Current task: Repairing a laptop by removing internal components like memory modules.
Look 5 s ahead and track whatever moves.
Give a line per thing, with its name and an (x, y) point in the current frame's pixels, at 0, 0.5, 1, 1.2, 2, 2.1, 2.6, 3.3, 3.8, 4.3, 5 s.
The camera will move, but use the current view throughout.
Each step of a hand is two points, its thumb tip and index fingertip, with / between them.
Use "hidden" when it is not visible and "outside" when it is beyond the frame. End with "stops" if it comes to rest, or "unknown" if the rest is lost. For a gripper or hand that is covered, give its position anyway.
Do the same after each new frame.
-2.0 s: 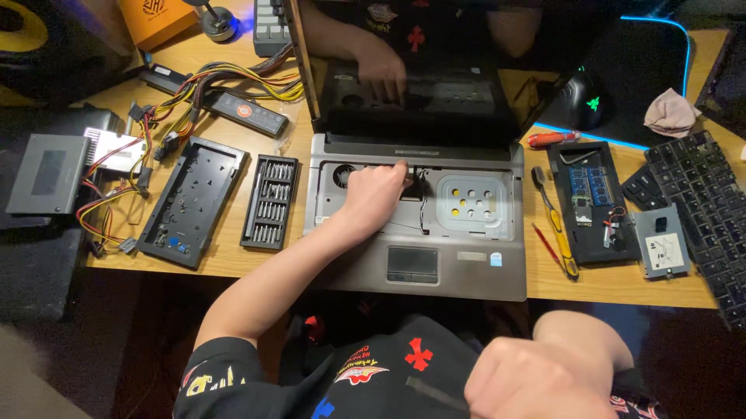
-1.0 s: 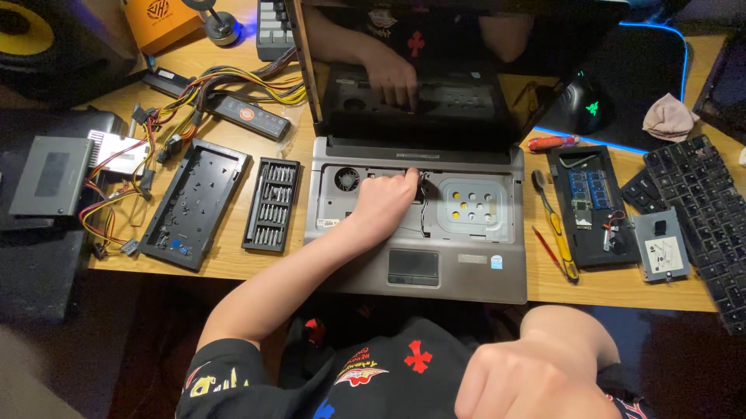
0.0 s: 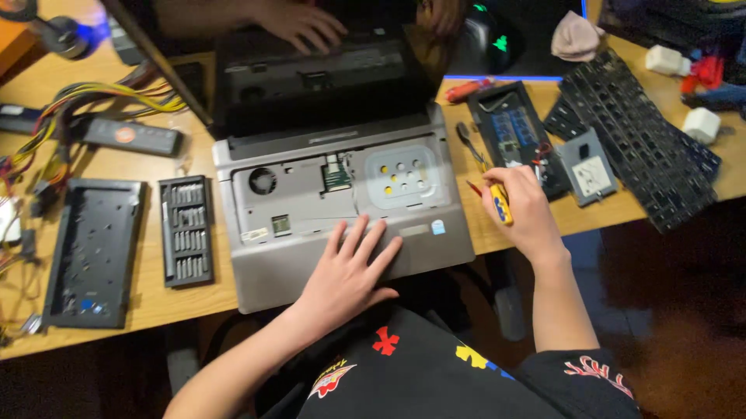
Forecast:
yellow-handled screwdriver: (499, 200) (470, 191) stops
black laptop keyboard with ribbon cable: (639, 140) (639, 140) (639, 140) (639, 140) (639, 140) (639, 140) (639, 140) (639, 140) (633, 135) (623, 147) (643, 102)
left hand: (394, 288)/(397, 239) (387, 278)/(406, 240) (392, 298)/(409, 271) (362, 304)/(378, 277) outside/(438, 409) outside (484, 318)/(520, 294) (402, 294)/(431, 260) (334, 310)/(334, 253) (357, 290)/(342, 242) (364, 260)/(355, 225)
right hand: (483, 191)/(484, 178) (476, 184)/(468, 174) (430, 282)/(420, 261) (431, 281)/(420, 268) (425, 276)/(420, 265) (430, 272)/(425, 264) (511, 252)/(511, 245) (477, 273)/(481, 261) (613, 192)/(637, 172) (612, 189)/(662, 144) (641, 172)/(633, 184)

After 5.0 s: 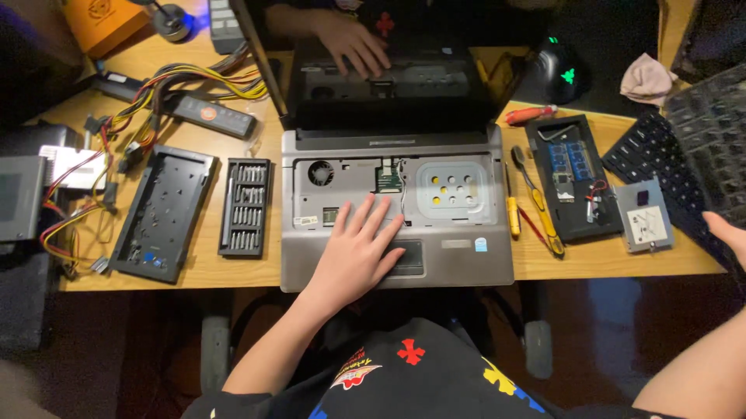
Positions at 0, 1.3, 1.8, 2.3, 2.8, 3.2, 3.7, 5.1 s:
black laptop keyboard with ribbon cable: (717, 145) (422, 242) (413, 227) (409, 126) (396, 97) (395, 105) (398, 102) (405, 109)
red tweezers: (533, 227) (533, 227) (533, 227) (533, 227) (533, 227) (533, 227) hidden (441, 166)
left hand: (400, 252)/(397, 216) (394, 262)/(399, 233) (397, 249)/(399, 232) (397, 210)/(397, 201) (378, 151)/(376, 143) (382, 139)/(376, 138) (387, 135)/(376, 135) (383, 145)/(373, 145)
right hand: (702, 218)/(690, 230) (464, 293)/(440, 225) (453, 276)/(435, 214) (430, 176)/(411, 116) (419, 141)/(399, 90) (458, 118)/(450, 90) (525, 199)/(524, 185) (413, 165)/(408, 170)

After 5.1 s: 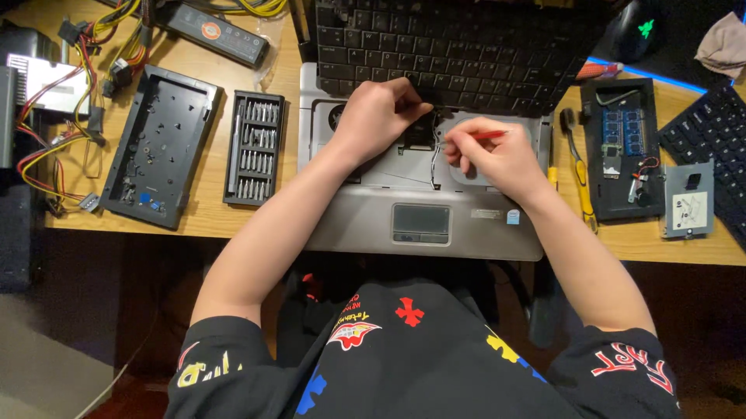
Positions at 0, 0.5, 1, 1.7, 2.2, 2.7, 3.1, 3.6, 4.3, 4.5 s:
black laptop keyboard with ribbon cable: (449, 58) (451, 59) (449, 59) (445, 59) (445, 61) (443, 64) (441, 66) (437, 69) (436, 72) (432, 73)
red tweezers: (480, 136) (475, 139) (460, 141) (491, 115) (461, 120) (455, 117) (454, 117) (445, 124) (441, 126) (440, 127)
left hand: (427, 109)/(413, 105) (428, 112)/(413, 107) (431, 109)/(416, 104) (427, 113)/(410, 109) (427, 111)/(410, 110) (412, 124)/(408, 115) (412, 130)/(409, 118) (442, 265)/(455, 239) (439, 256)/(463, 233) (440, 255)/(464, 232)
right hand: (458, 137)/(450, 141) (450, 144)/(446, 146) (439, 148)/(429, 140) (469, 111)/(461, 118) (432, 126)/(433, 130) (430, 134)/(436, 135) (429, 135)/(439, 137) (428, 139)/(450, 145) stops

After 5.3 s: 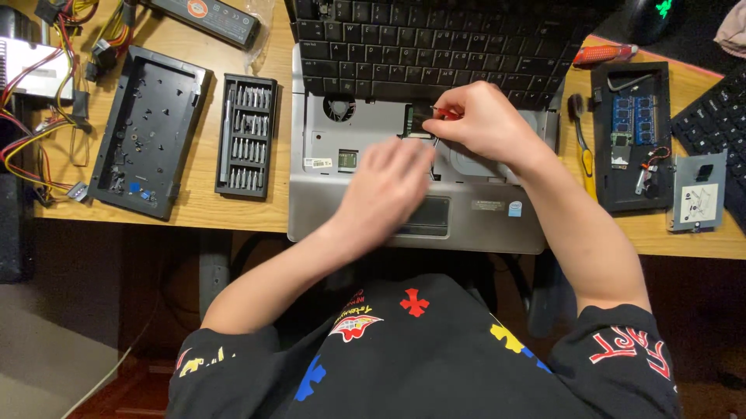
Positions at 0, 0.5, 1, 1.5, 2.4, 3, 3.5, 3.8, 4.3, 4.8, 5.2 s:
black laptop keyboard with ribbon cable: (437, 49) (435, 66) (434, 70) (433, 68) (434, 71) (434, 71) (434, 71) (434, 71) (434, 71) (434, 71) (428, 69)
red tweezers: (446, 113) (460, 117) (475, 121) (480, 125) (472, 120) (459, 124) (457, 124) (468, 120) (468, 122) (625, 84) (574, 74)
left hand: (428, 188)/(435, 155) (411, 160)/(415, 124) (414, 162)/(416, 127) (412, 166)/(414, 128) (412, 164)/(415, 130) (442, 201)/(436, 167) (441, 198)/(438, 167) (440, 198)/(440, 165) (439, 200)/(438, 170) (304, 69)/(286, 25) (316, 66)/(295, 35)
right hand: (430, 127)/(441, 123) (452, 107)/(441, 113) (472, 109)/(462, 114) (462, 123)/(456, 125) (456, 120)/(447, 123) (440, 127)/(432, 127) (441, 125)/(432, 128) (453, 119)/(443, 125) (450, 119)/(444, 126) (609, 75)/(585, 97) (554, 74)/(565, 67)

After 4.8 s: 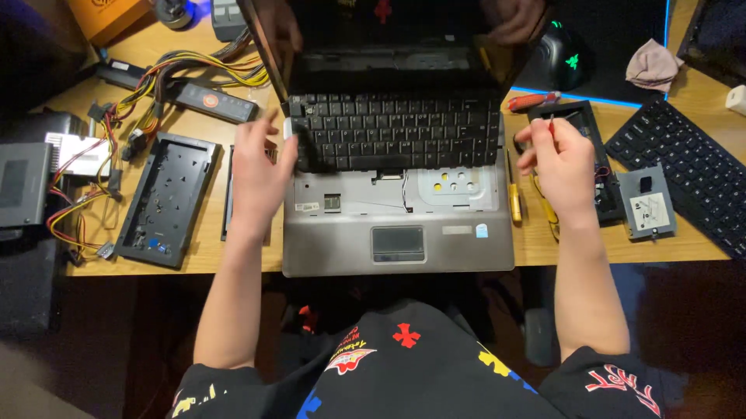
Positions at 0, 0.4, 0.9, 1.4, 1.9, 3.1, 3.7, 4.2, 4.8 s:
black laptop keyboard with ribbon cable: (395, 133) (395, 134) (400, 157) (401, 174) (404, 176) (404, 183) (402, 179) (394, 172) (394, 172)
red tweezers: (551, 128) (515, 126) (523, 154) (521, 163) (519, 166) (518, 166) (486, 177) (515, 168) (518, 124)
left hand: (295, 142)/(280, 114) (306, 141)/(290, 121) (311, 167)/(296, 141) (311, 185)/(297, 166) (314, 190)/(303, 169) (312, 200)/(323, 167) (369, 206)/(366, 175) (343, 168)/(332, 142) (445, 164)/(492, 137)
right hand: (536, 123)/(524, 141) (498, 127)/(507, 122) (497, 156)/(507, 128) (495, 173)/(500, 138) (495, 176)/(497, 137) (493, 182)/(494, 145) (488, 180)/(484, 161) (510, 175)/(502, 160) (506, 130)/(508, 119)

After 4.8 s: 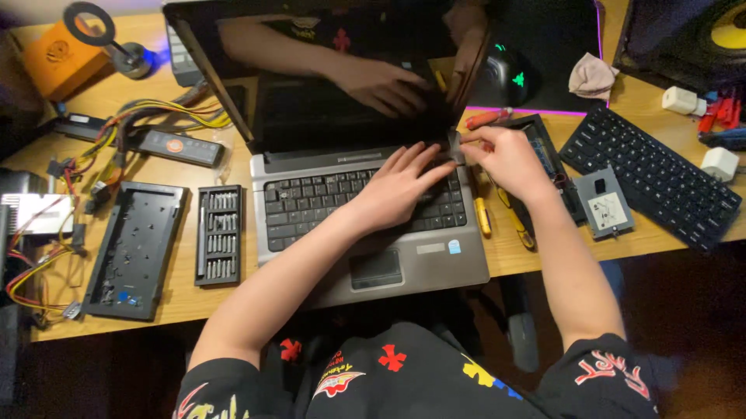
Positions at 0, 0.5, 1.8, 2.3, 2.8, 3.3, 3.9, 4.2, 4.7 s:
red tweezers: (476, 143) (471, 121) (464, 139) (469, 141) (468, 156) (467, 173) hidden hidden hidden
left hand: (411, 190)/(451, 159) (416, 189)/(437, 153) (289, 203)/(278, 177) (230, 212)/(243, 194) (250, 208)/(246, 202) (271, 206)/(262, 190) (275, 199)/(267, 167) (279, 197)/(270, 166) (287, 192)/(281, 160)
right hand: (465, 150)/(466, 139) (463, 145)/(468, 125) (453, 152)/(465, 143) (455, 157)/(471, 156) (456, 161)/(461, 160) (463, 176)/(453, 159) (467, 185)/(459, 175) outside/(514, 394) (467, 390)/(471, 368)

